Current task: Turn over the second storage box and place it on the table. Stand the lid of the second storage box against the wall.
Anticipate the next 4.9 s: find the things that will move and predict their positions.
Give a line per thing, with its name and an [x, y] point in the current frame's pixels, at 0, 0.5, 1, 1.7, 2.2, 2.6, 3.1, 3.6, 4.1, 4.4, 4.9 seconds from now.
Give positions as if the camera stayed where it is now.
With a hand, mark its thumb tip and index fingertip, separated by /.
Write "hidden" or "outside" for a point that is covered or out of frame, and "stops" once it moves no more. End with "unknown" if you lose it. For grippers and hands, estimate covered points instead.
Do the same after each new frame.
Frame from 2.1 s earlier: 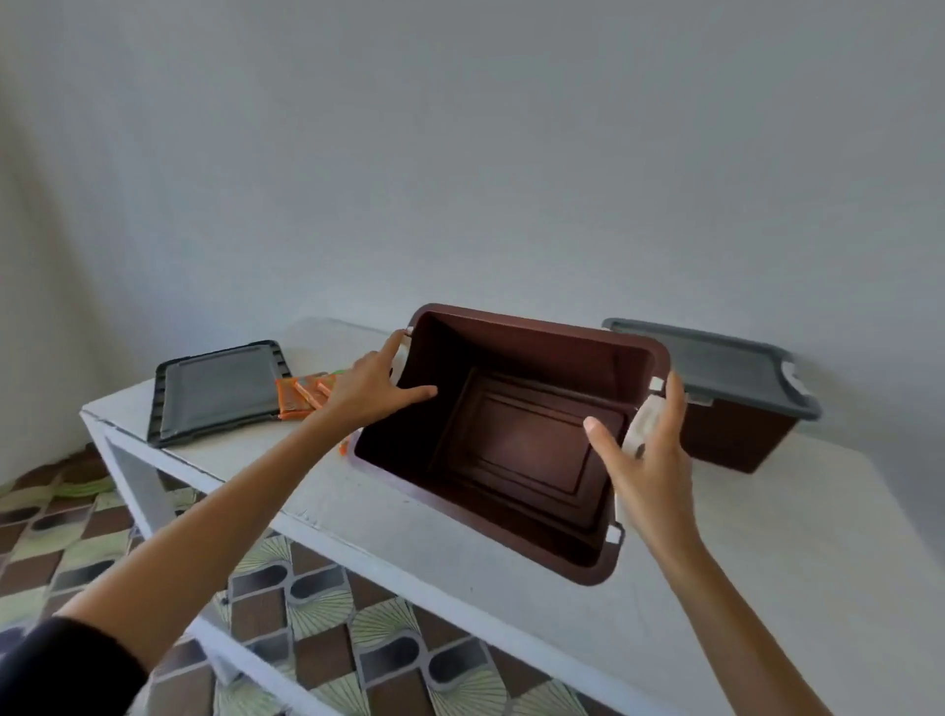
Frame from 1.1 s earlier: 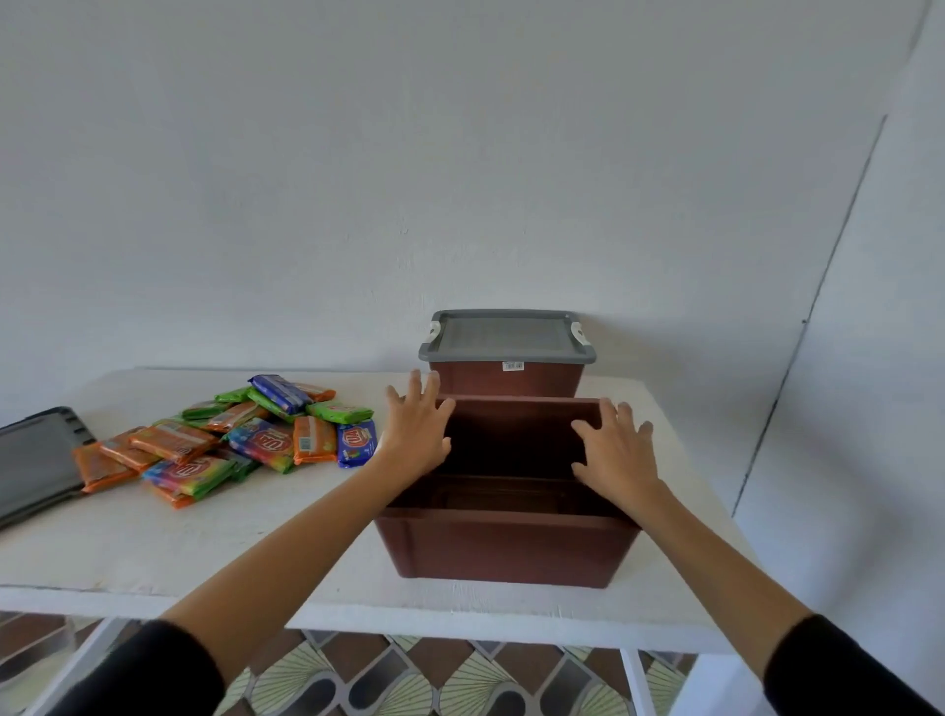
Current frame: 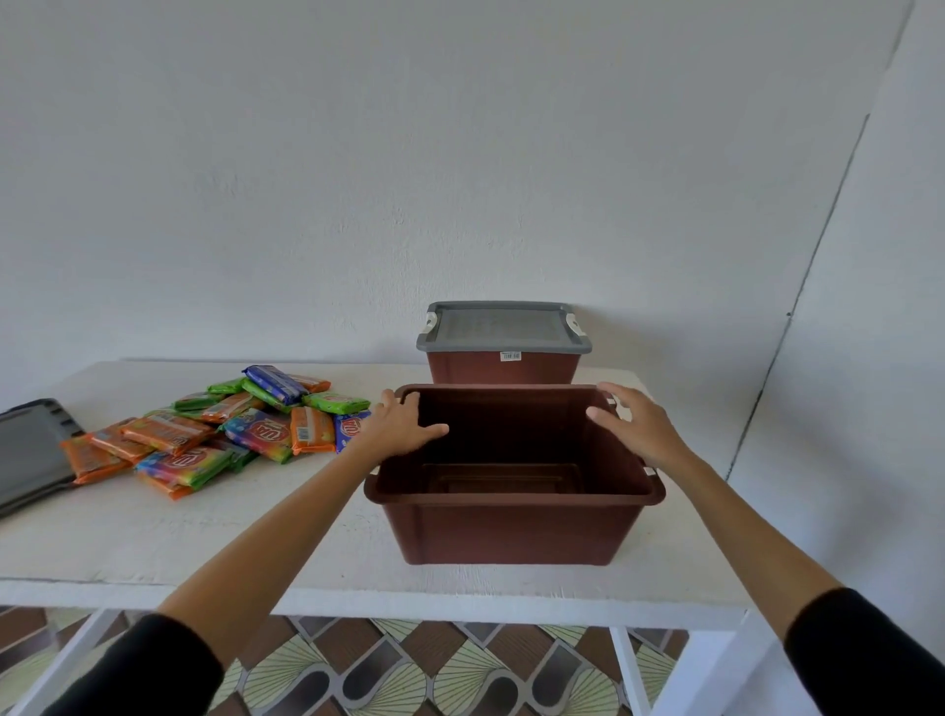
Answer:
grey box lid: [33, 455] [33, 455] [33, 455] outside outside [108, 257] [455, 265] [504, 338] stops
left hand: [444, 425]/[414, 393] [388, 385]/[367, 355] [51, 391]/[29, 369] outside outside [82, 315]/outside [419, 293]/[391, 242] [489, 356]/[458, 306] [483, 348]/[472, 313] [443, 311]/[436, 283] [223, 400]/[197, 384]
right hand: [588, 406]/[595, 383] [470, 388]/[478, 351] [90, 400]/[100, 366] outside/[38, 440] outside/[16, 335] [137, 297]/[172, 224] [472, 299]/[507, 229] [526, 368]/[551, 313] [527, 363]/[547, 321] [471, 346]/[483, 302] [269, 412]/[275, 368]

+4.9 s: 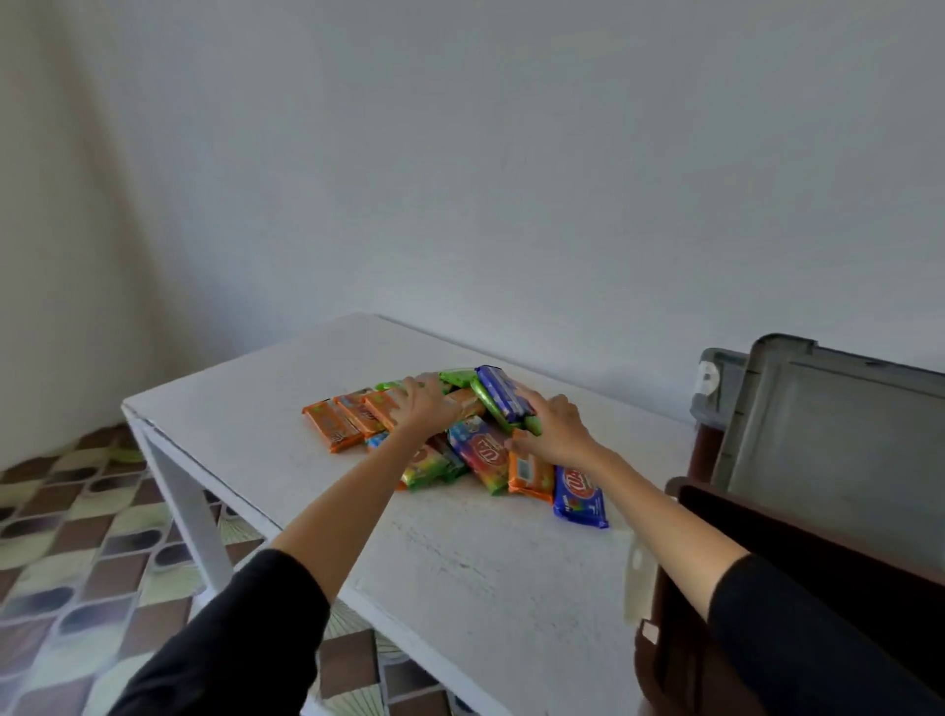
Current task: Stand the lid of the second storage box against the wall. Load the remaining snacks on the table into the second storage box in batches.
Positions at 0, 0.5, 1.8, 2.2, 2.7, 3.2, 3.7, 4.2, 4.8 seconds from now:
orange snack packet: [387, 406] [382, 412] [711, 466] [755, 634] [734, 649] [729, 647] [747, 649] [733, 638] [733, 638]
rainbow snack packet: [481, 452] [473, 446] [862, 509] [909, 709] [872, 713] [866, 712] outside outside hidden
left hand: [457, 403]/[437, 376] [432, 395]/[396, 383] [750, 502]/[788, 440] [765, 673]/[842, 622] [769, 673]/[802, 628] [763, 667]/[802, 636] [754, 671]/[802, 639] [797, 533]/[816, 512] [429, 492]/[448, 443]
right hand: [501, 440]/[516, 386] [468, 472]/[471, 408] [807, 524]/[825, 422] outside/[856, 620] outside/[835, 651] outside/[840, 654] outside/[813, 640] [802, 551]/[801, 511] [494, 472]/[505, 438]

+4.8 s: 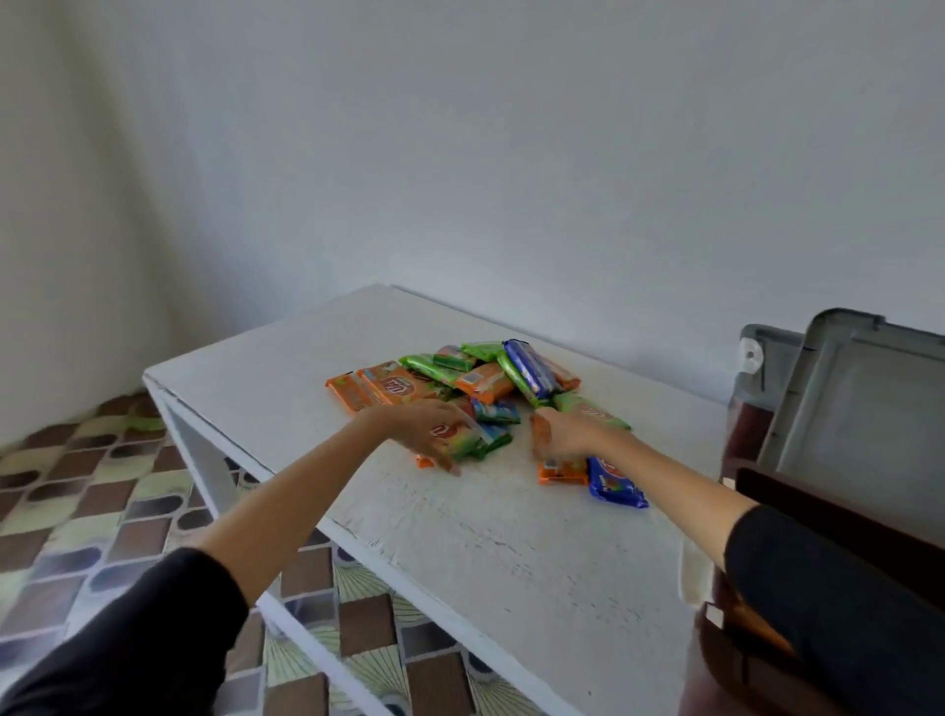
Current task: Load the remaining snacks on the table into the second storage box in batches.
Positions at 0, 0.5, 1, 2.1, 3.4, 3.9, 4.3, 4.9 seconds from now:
rainbow snack packet: [450, 435] [432, 440] [473, 410] [817, 624] [768, 615] stops
orange snack packet: [561, 461] [544, 481] [569, 427] [940, 690] outside stops
orange snack packet: [486, 381] [486, 381] [486, 381] [486, 381] [486, 381] [489, 381] [488, 393] [468, 409]
green snack packet: [594, 412] [594, 412] [594, 412] [594, 412] [594, 412] [571, 407] [578, 424] [571, 437]
left hand: [459, 470]/[476, 420] [454, 457]/[458, 405] [498, 428]/[502, 378] [839, 660]/[892, 610] [640, 394]/[648, 390] [498, 398]/[487, 365] [488, 407]/[492, 377] [469, 434]/[478, 380]
right hand: [525, 451]/[535, 415] [520, 494]/[509, 434] [546, 426]/[542, 375] outside/[885, 605] [673, 413]/[664, 376] [566, 425]/[564, 385] [588, 449]/[575, 389] [567, 454]/[539, 393]

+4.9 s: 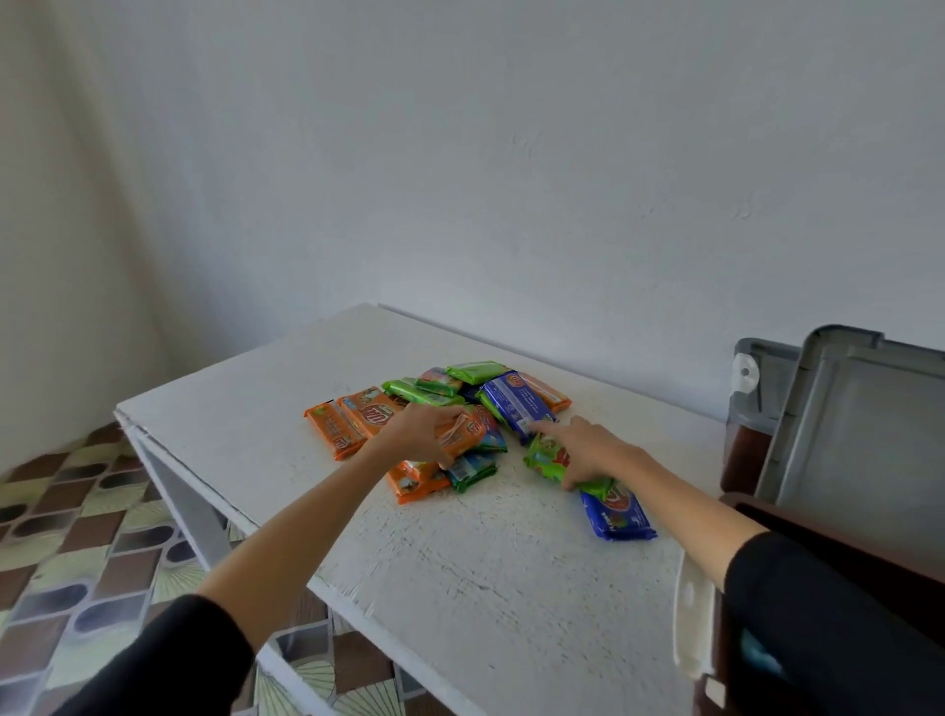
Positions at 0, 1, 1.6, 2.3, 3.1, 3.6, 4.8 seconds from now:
orange snack packet: [455, 435] [876, 664] [871, 700] [825, 664] stops
green snack packet: [564, 464] outside outside outside stops
blue snack packet: [517, 403] [517, 403] [517, 403] [517, 403] [530, 417] [537, 407] [887, 676]
blue snack packet: [616, 511] [616, 511] [616, 511] [616, 511] [610, 505] [619, 463] outside
left hand: [454, 464]/[464, 405] [876, 700]/outside outside/[925, 658] [768, 465]/[774, 457] [519, 425]/[558, 399] [549, 425]/[557, 377] outside
right hand: [558, 484]/[528, 418] outside outside/[919, 645] [796, 513]/[778, 452] [585, 516]/[577, 457] [587, 468]/[583, 415] outside

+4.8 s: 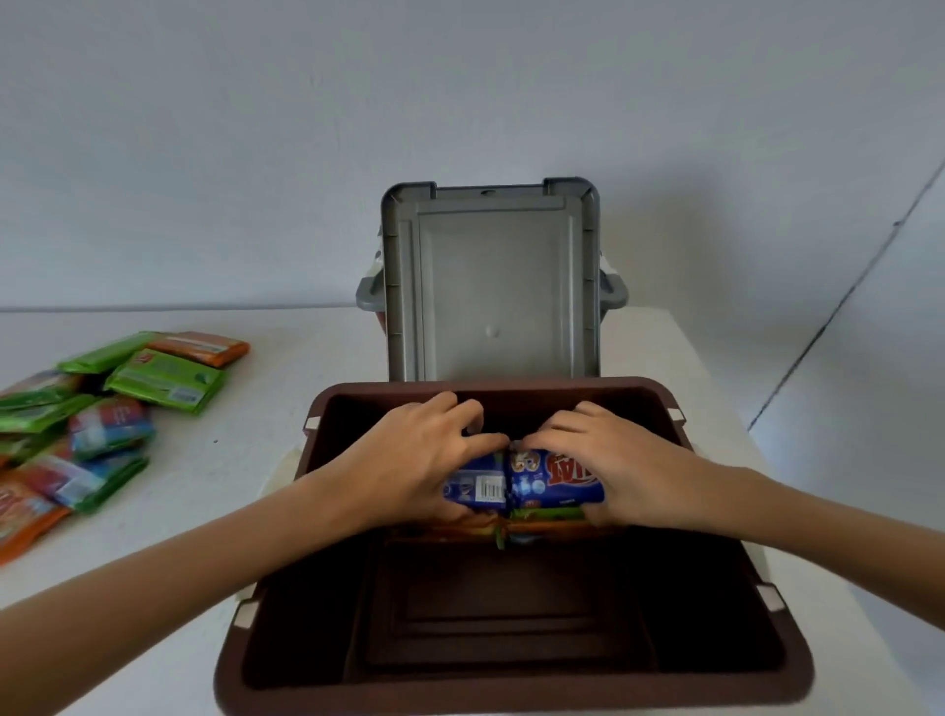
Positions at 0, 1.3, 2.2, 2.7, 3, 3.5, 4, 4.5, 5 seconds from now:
blue snack packet: [470, 481] [436, 470] [436, 470] [436, 470] [436, 470] hidden hidden hidden hidden
orange snack packet: outside outside outside [123, 337] [351, 383] [461, 473] [435, 465] stops
green snack packet: [165, 379] [165, 379] [175, 380] [313, 281] [519, 377] [561, 466] [570, 459] stops
orange snack packet: outside outside outside outside outside outside outside outside [27, 521]
rainbow snack packet: [109, 427] [109, 427] [109, 427] [109, 427] [109, 427] [109, 427] [109, 427] [109, 427] [88, 434]
left hand: [497, 509]/[520, 419] [19, 394]/outside outside [173, 354]/[201, 277] [367, 424]/[428, 357] [471, 503]/[517, 426] [458, 446]/[485, 398] [84, 370]/[89, 336] [31, 464]/outside
right hand: [536, 506]/[497, 430] [155, 354]/[126, 310] [171, 407]/[113, 359] [290, 315]/[231, 229] [497, 418]/[436, 318] [554, 500]/[508, 424] [493, 438]/[465, 391] [154, 375]/[122, 336] [59, 447]/[57, 412]

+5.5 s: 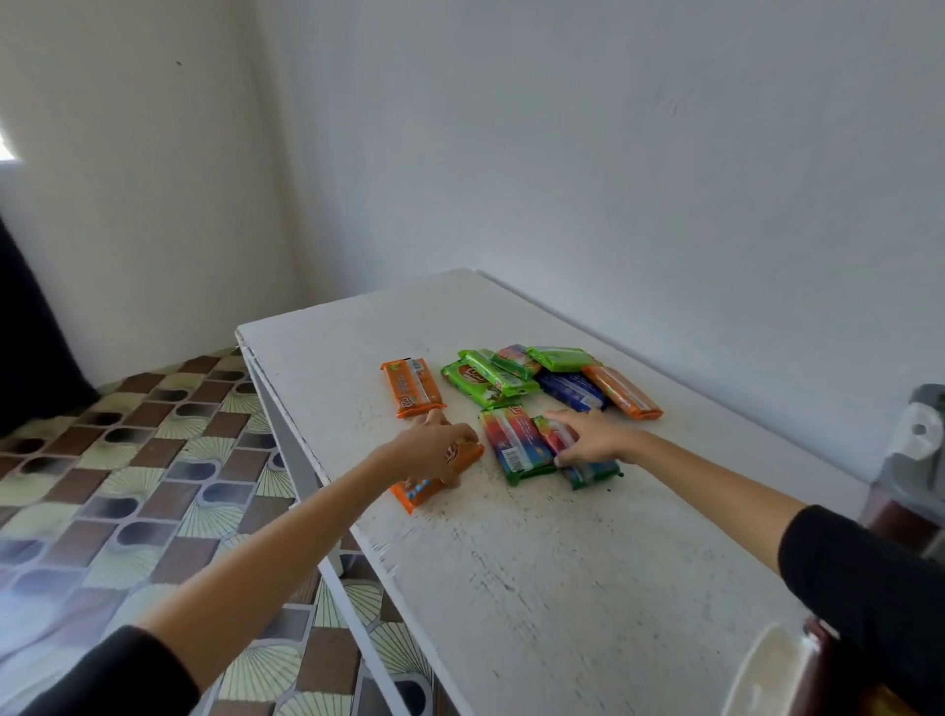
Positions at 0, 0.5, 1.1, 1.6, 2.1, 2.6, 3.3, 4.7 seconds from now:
orange snack packet: [437, 469] [490, 449] outside outside outside outside stops
rainbow snack packet: [579, 450] [650, 441] outside outside outside outside stops
orange snack packet: [412, 385] [412, 385] [412, 385] [412, 385] [412, 385] [412, 385] [414, 390] outside
rainbow snack packet: [515, 443] [515, 443] [515, 443] [515, 443] [515, 443] [510, 442] [503, 442] outside
left hand: [460, 477]/[476, 431] [523, 454]/[540, 400] outside outside outside [757, 531]/[763, 522] [445, 386]/[408, 353] outside
right hand: [551, 461]/[542, 406] [613, 452]/[597, 385] outside outside outside [839, 618]/[798, 539] [487, 459]/[486, 406] outside

